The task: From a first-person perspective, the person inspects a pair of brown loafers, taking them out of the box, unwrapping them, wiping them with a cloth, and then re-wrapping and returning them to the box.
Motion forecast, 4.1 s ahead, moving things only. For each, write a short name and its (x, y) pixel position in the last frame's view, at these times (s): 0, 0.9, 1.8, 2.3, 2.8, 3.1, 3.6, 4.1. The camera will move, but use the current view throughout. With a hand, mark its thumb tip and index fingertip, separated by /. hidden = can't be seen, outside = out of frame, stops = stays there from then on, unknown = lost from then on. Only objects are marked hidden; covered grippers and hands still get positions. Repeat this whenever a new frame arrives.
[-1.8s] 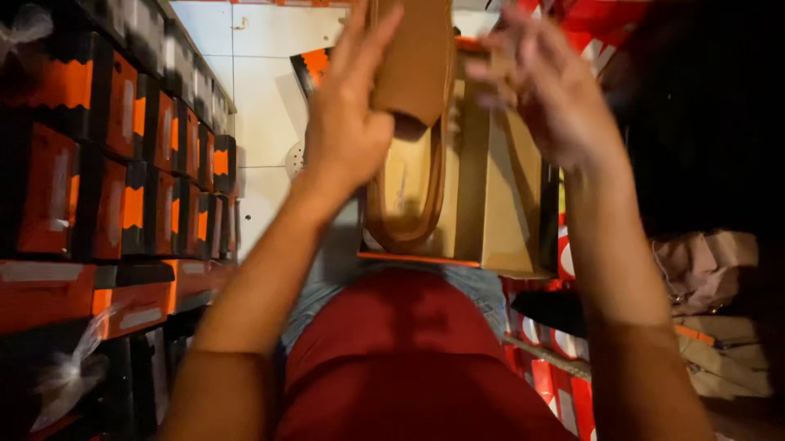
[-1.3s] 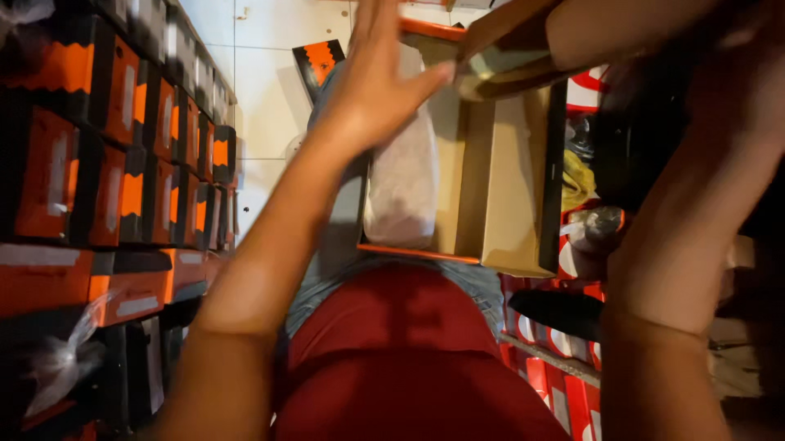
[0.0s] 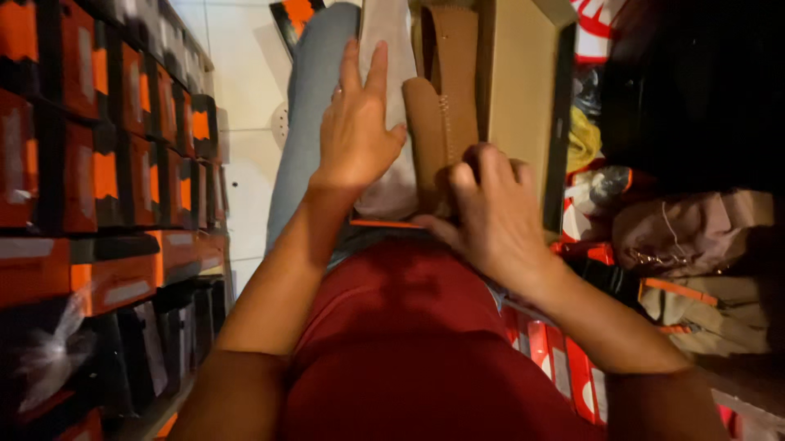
black and orange Flamingos shoebox: (456, 116) (456, 116) (447, 100) (438, 76) (410, 67) (413, 69) (425, 84) (419, 99)
left hand: (400, 136)/(381, 52) (423, 173)/(425, 119) (399, 50)/(385, 6) outside outside outside outside outside
right hand: (417, 230)/(455, 184) (503, 201)/(499, 155) (623, 180)/(654, 122) (543, 223)/(586, 126) (337, 244)/(325, 186) (327, 260)/(323, 199) (390, 126)/(414, 30) outside

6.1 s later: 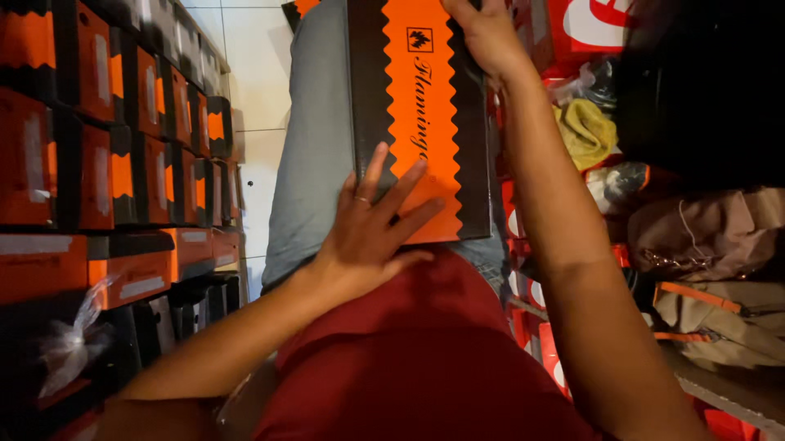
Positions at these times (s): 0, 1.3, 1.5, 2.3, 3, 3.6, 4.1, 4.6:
black and orange Flamingos shoebox: (420, 110) (437, 89) (436, 91) (385, 39) (360, 4) (350, 14) (334, 1) outside
left hand: (432, 258)/(442, 208) (405, 98)/(390, 101) (399, 116)/(386, 106) (358, 86)/(327, 78) (346, 3)/(317, 17) (339, 20)/(311, 44) (326, 3)/(316, 15) outside
right hand: outside (483, 2)/outside (480, 71)/(502, 66) (410, 135)/(440, 90) (379, 42)/(401, 70) (372, 36)/(391, 67) (371, 30)/(373, 55) outside

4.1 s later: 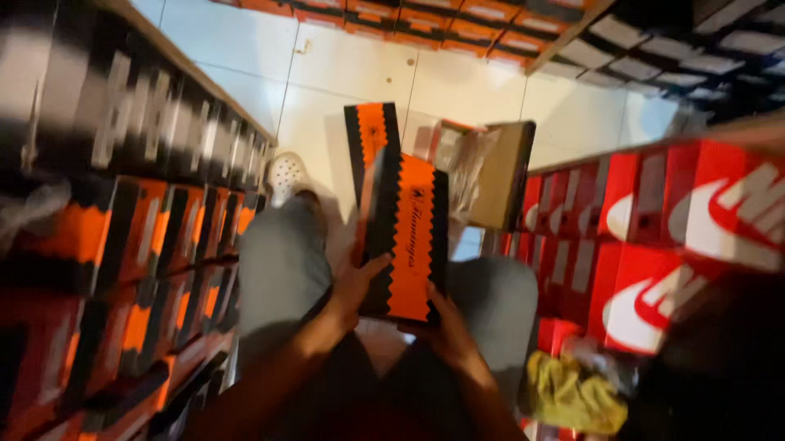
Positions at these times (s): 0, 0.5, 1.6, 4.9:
black and orange Flamingos shoebox: (405, 239) (364, 111) outside hidden
left hand: (394, 255)/(383, 240) (370, 142)/(331, 140) (344, 56)/(306, 71) unknown
right hand: (429, 291)/(424, 285) (428, 183)/(423, 160) (248, 3)/outside (397, 199)/(394, 201)

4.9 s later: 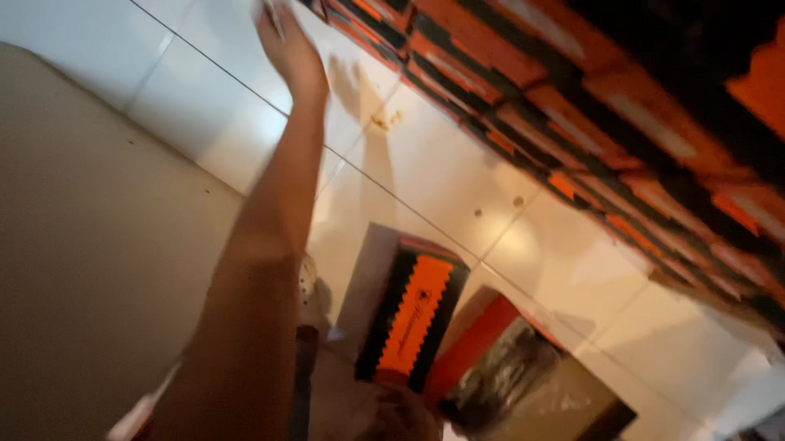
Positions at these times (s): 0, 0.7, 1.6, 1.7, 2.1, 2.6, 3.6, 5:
black and orange Flamingos shoebox: (412, 316) (442, 356) outside outside outside outside outside outside
right hand: (388, 405)/(383, 399) outside outside outside outside outside outside outside

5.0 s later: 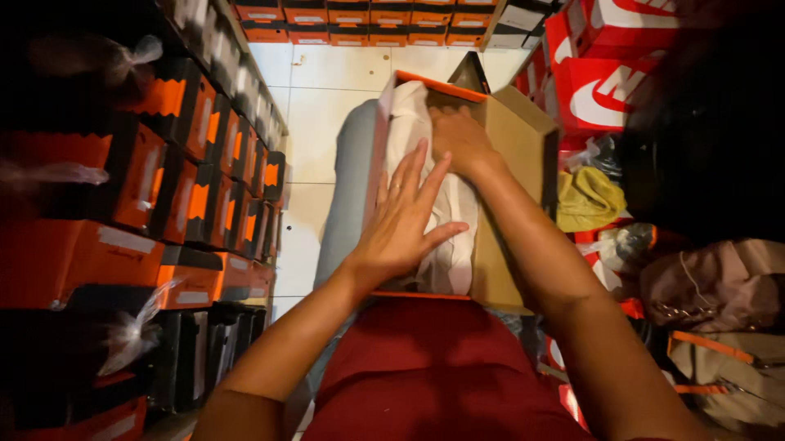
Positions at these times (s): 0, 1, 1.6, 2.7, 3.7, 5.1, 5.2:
brown loafer: hidden hidden hidden hidden (474, 146) (523, 87) (518, 83)
white cloth shoe bag: (435, 202) (488, 160) (594, 102) (389, 104) (272, 78) (446, 215) (440, 194)
left hand: (467, 231)/(449, 162) (423, 191)/(394, 135) (450, 156)/(419, 103) (257, 35)/outside (30, 16)/(84, 1) (488, 197)/(494, 183) (474, 151)/(475, 129)
right hand: (421, 138)/(427, 126) (518, 106)/(520, 70) (737, 88)/(715, 28) (521, 192)/(529, 168) (560, 225)/(539, 193) (531, 189)/(550, 158) (520, 190)/(546, 156)

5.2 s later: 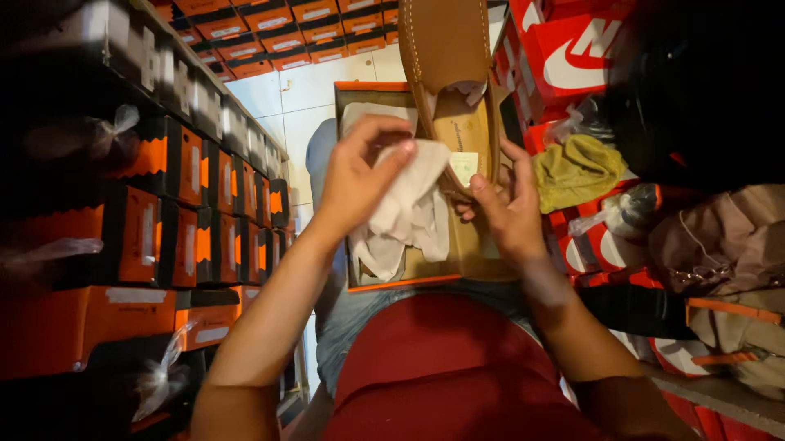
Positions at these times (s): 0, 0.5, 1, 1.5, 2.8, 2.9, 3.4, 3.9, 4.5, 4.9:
brown loafer: (451, 80) (436, 94) (429, 102) (428, 97) (402, 115) (407, 116) (399, 121) (397, 119) (391, 118) (370, 121)
white cloth shoe bag: (407, 202) (369, 247) stops
left hand: (414, 160)/(413, 137) (359, 389)/(409, 372) unknown
right hand: (476, 186)/(500, 145) (465, 186)/(484, 150) (467, 197)/(486, 158) (472, 190)/(490, 150) (420, 216)/(409, 204) (419, 210)/(413, 199) (412, 217)/(420, 202) (415, 203)/(420, 193) (414, 199)/(413, 184) (403, 184)/(390, 170)

